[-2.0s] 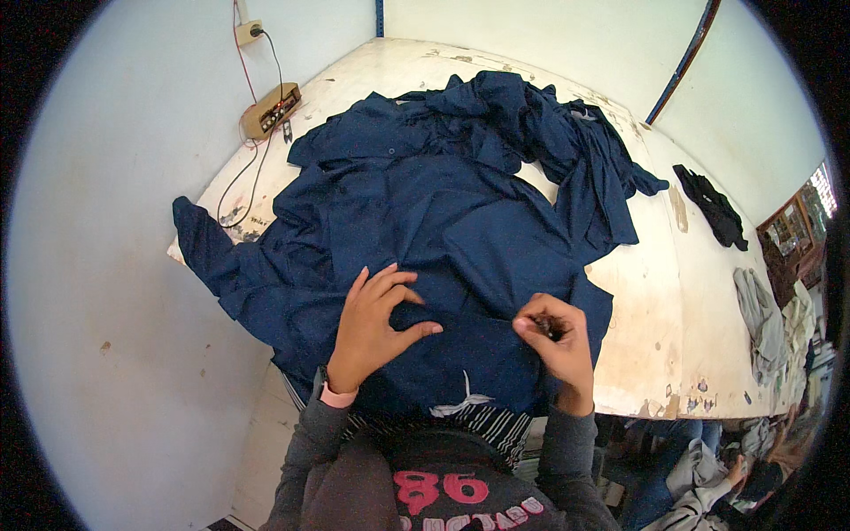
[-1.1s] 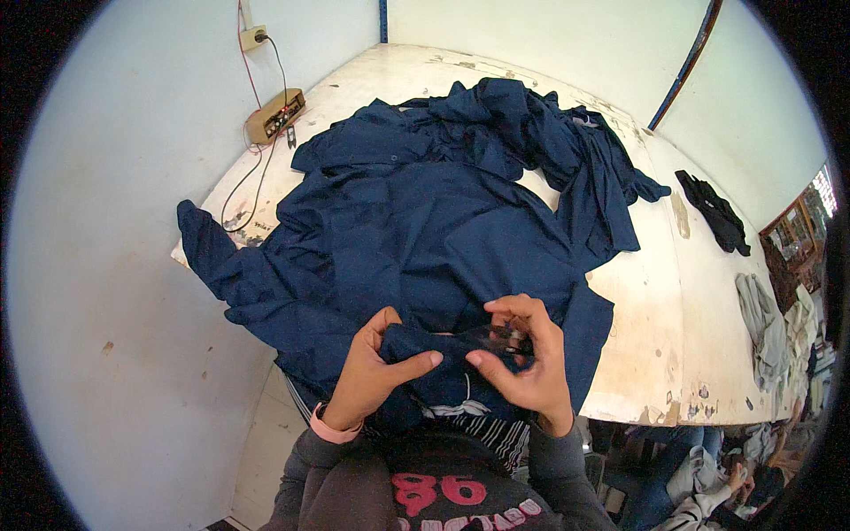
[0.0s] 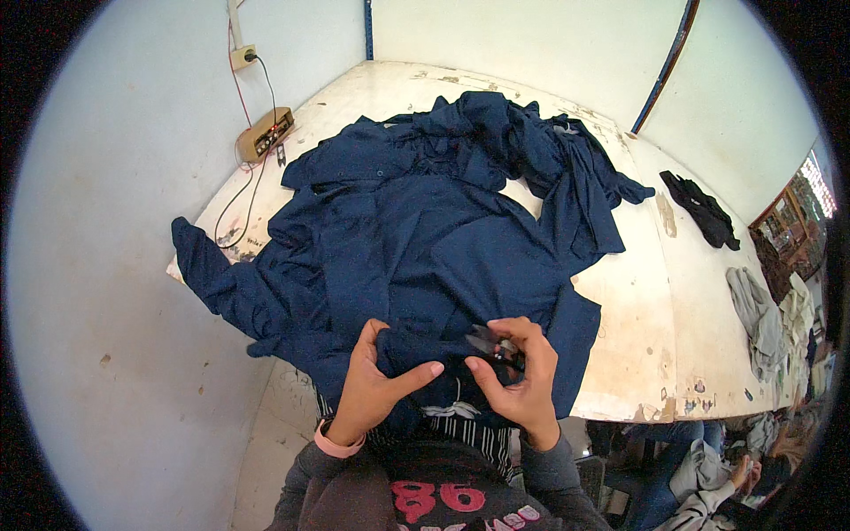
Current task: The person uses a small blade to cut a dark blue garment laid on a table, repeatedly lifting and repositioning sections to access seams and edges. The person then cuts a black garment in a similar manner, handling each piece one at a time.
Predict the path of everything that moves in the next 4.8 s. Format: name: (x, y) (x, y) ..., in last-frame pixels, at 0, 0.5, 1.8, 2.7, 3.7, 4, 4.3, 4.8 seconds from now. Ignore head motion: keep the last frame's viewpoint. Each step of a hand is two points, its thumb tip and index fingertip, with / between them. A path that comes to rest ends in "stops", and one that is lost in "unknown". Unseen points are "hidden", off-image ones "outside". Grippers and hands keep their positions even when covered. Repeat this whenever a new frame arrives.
small black thread snips: (497, 349) (496, 369) (454, 353) (551, 351) (605, 256) (570, 354) (592, 345) (603, 309)
navy shirt with white flowers: (405, 289) (418, 288) (397, 287) (433, 292) (388, 232) (400, 258) (401, 257) (403, 218)
left hand: (439, 365)/(408, 334) (463, 376)/(433, 343) (380, 349)/(359, 366) (350, 296)/(335, 282) (379, 126)/(361, 63) (350, 328)/(311, 285) (349, 271)/(315, 221) (360, 187)/(331, 174)
right hand: (465, 359)/(486, 330) (474, 365)/(478, 348) (432, 363)/(444, 340) (522, 361)/(530, 346) (587, 252)/(597, 232) (551, 355)/(568, 323) (573, 353)/(588, 320) (587, 309)/(599, 300)

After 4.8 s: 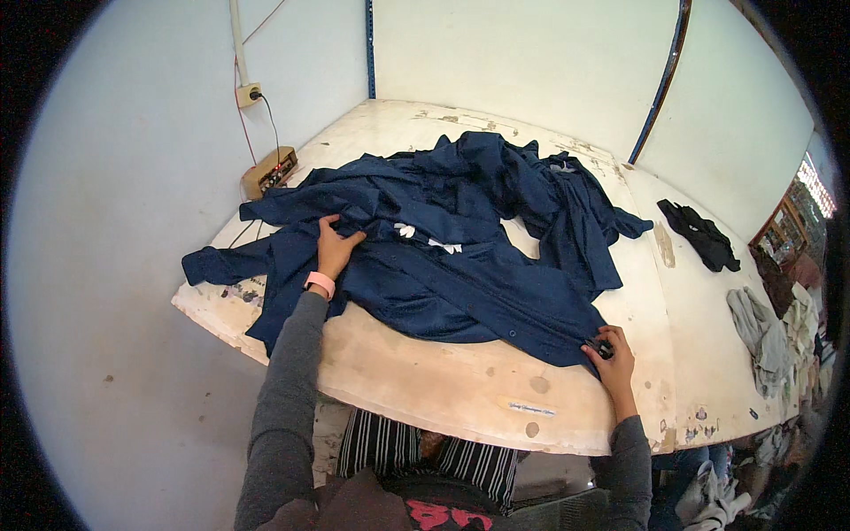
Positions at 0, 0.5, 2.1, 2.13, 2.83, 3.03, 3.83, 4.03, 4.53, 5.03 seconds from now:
small black thread snips: (602, 348) (649, 390) (444, 385) (440, 385) (402, 387) (437, 380) (461, 397) (487, 396) (444, 415) (454, 421)
navy shirt with white flowers: (405, 263) (394, 302) (391, 317) (392, 317) (389, 313) (389, 316) (401, 318) stops
left hand: (363, 231)/(336, 216) (319, 348)/(292, 319) (308, 366)/(305, 366) (305, 367)/(304, 367) (302, 361)/(302, 358) (307, 358)/(299, 358) (304, 343)/(295, 342) (278, 320)/(270, 321) stops
right hand: (586, 348)/(598, 338) (638, 386)/(646, 377) (428, 396)/(435, 372) (431, 394)/(436, 371) (412, 395)/(405, 382) (439, 388)/(436, 370) (462, 405)/(459, 389) (486, 404)/(485, 385) (454, 420)/(446, 404) (454, 434)/(456, 409)

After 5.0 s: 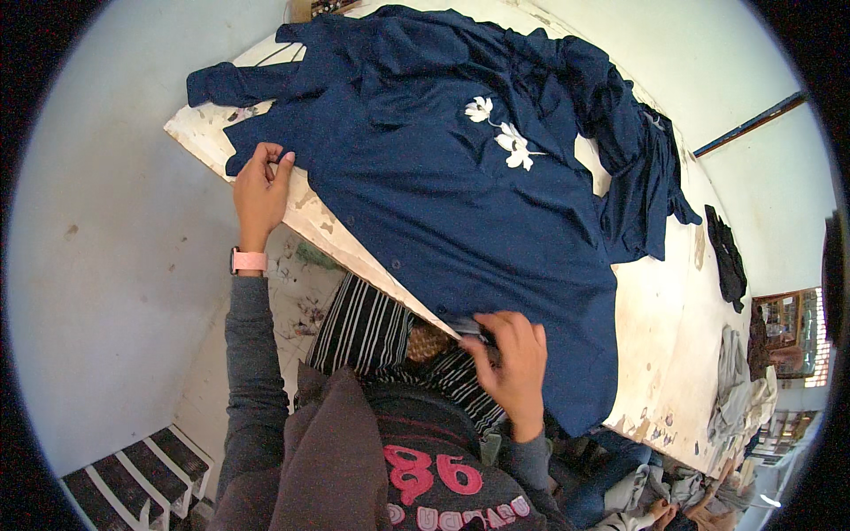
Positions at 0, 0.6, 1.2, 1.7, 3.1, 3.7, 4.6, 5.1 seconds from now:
small black thread snips: (473, 329) (690, 301) (672, 324) (602, 177) (450, 307) (520, 351) (488, 348) (540, 349)
navy shirt with white flowers: (445, 192) (508, 149) (432, 108) (459, 109) (429, 184) (449, 188) (465, 193) (463, 195)
left hand: (291, 153)/(278, 155) outside (204, 81)/(219, 79) (307, 99)/(308, 110) (294, 172)/(297, 160) (443, 329)/(441, 301) (471, 339)/(469, 330) (490, 337)/(516, 291)
right hand: (468, 344)/(480, 316) (697, 304)/(702, 285) (658, 314)/(662, 311) (592, 165)/(595, 168) (453, 318)/(458, 299) (512, 358)/(525, 342) (482, 353)/(501, 350) (528, 350)/(539, 339)

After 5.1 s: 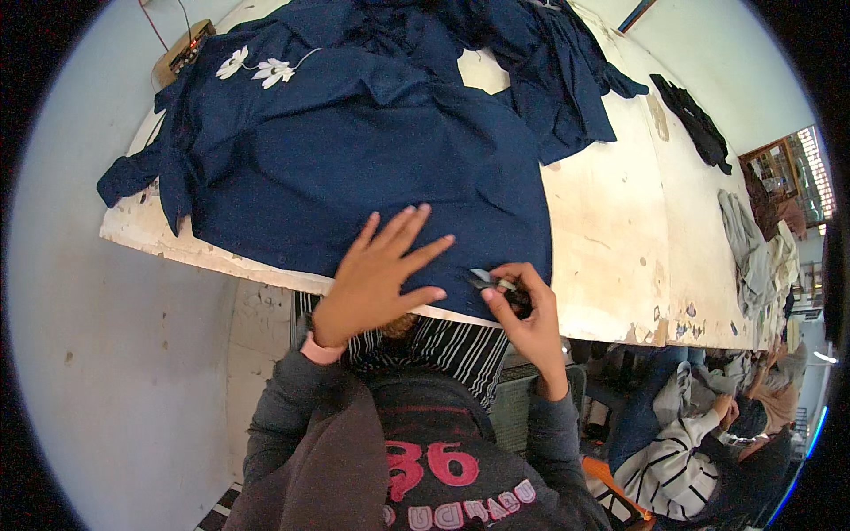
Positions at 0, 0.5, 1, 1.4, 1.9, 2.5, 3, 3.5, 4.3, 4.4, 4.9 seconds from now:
small black thread snips: (499, 287) (449, 295) (529, 300) (471, 343) (489, 322) (480, 320) (477, 305) (461, 307) (471, 317) (472, 316) (677, 361)
navy shirt with white flowers: (352, 166) (338, 159) (339, 169) (339, 161) (326, 161) (327, 158) (322, 151) (326, 153) (329, 154) (331, 153) (324, 153)
left hand: (439, 293)/(449, 236) (390, 284)/(398, 226) (392, 285)/(398, 230) (439, 333)/(456, 286) (405, 313)/(409, 307) (413, 312)/(418, 302) (424, 296)/(418, 287) (430, 307)/(429, 298) (419, 320)/(428, 312) (421, 321)/(430, 313) (354, 257)/(375, 241)
right hand: (485, 293)/(496, 276) (447, 303)/(452, 289) (500, 315)/(518, 283) (471, 335)/(458, 314) (466, 335)/(483, 304) (464, 326)/(472, 304) (466, 313)/(477, 295) (452, 313)/(463, 292) (467, 327)/(477, 308) (467, 327)/(476, 308) (659, 338)/(657, 322)

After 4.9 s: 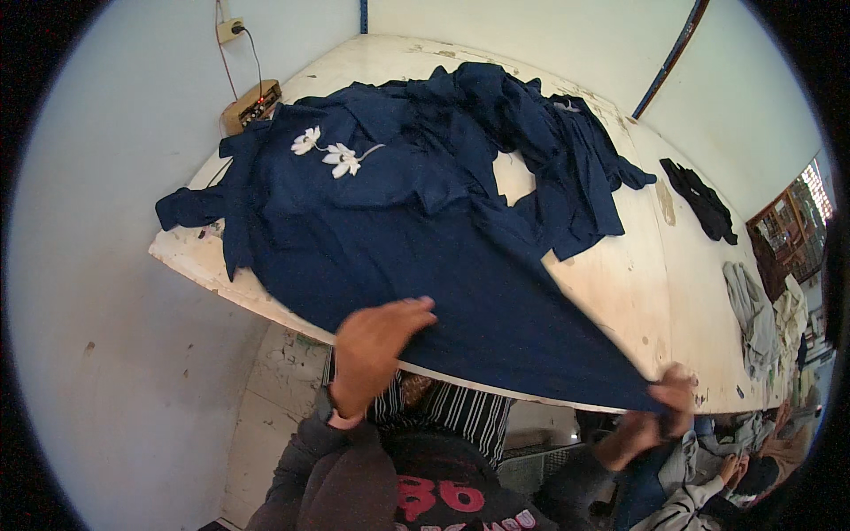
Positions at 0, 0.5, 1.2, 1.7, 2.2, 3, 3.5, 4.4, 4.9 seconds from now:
small black thread snips: (668, 419) (588, 383) (481, 330) (477, 366) (491, 370) (410, 357) (454, 343) (442, 353) (463, 360)
navy shirt with white flowers: (392, 242) (409, 299) (401, 251) (402, 264) (402, 268) (395, 266) (397, 269) (400, 266) (401, 258)
left hand: (404, 329)/(423, 318) (251, 388)/(255, 380) (426, 322)/(418, 260) (428, 363)/(409, 327) (418, 359)/(401, 351) (382, 341)/(373, 348) (406, 360)/(401, 347) (404, 361)/(407, 344) (411, 372)/(405, 327)
right hand: (651, 401)/(651, 389) (756, 388)/(757, 380) (487, 335)/(477, 303) (477, 369)/(467, 346) (474, 362)/(481, 344) (408, 365)/(417, 357) (428, 343)/(430, 331) (426, 357)/(439, 347) (461, 364)/(449, 344)

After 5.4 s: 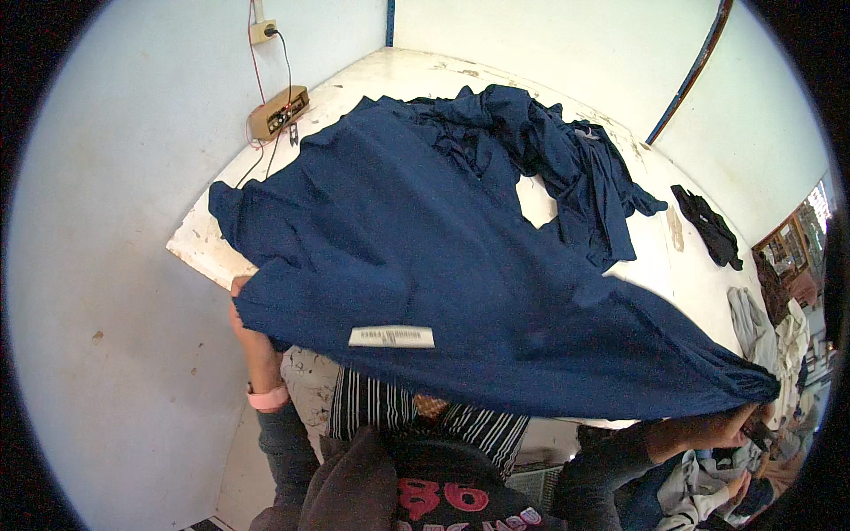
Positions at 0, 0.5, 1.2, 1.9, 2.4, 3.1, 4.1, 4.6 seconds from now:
small black thread snips: (757, 430) (656, 298) (437, 322) (474, 362) (489, 355) (486, 375) (462, 396) (475, 437)
navy shirt with white flowers: (432, 279) (436, 272) (440, 280) (452, 285) (447, 284) stops
left hand: (257, 287)/(263, 276) (342, 263)/(319, 219) (368, 333)/(350, 300) (446, 370)/(428, 350) (439, 360)/(422, 350) (444, 372)/(436, 336) (423, 328)/(414, 307) (390, 351)/(380, 320)
right hand: (749, 387)/(761, 385) (646, 289)/(648, 282) (441, 328)/(424, 311) (439, 360)/(441, 333) (463, 360)/(490, 346) (465, 373)/(463, 348) (451, 384)/(463, 372) (447, 420)/(456, 415)

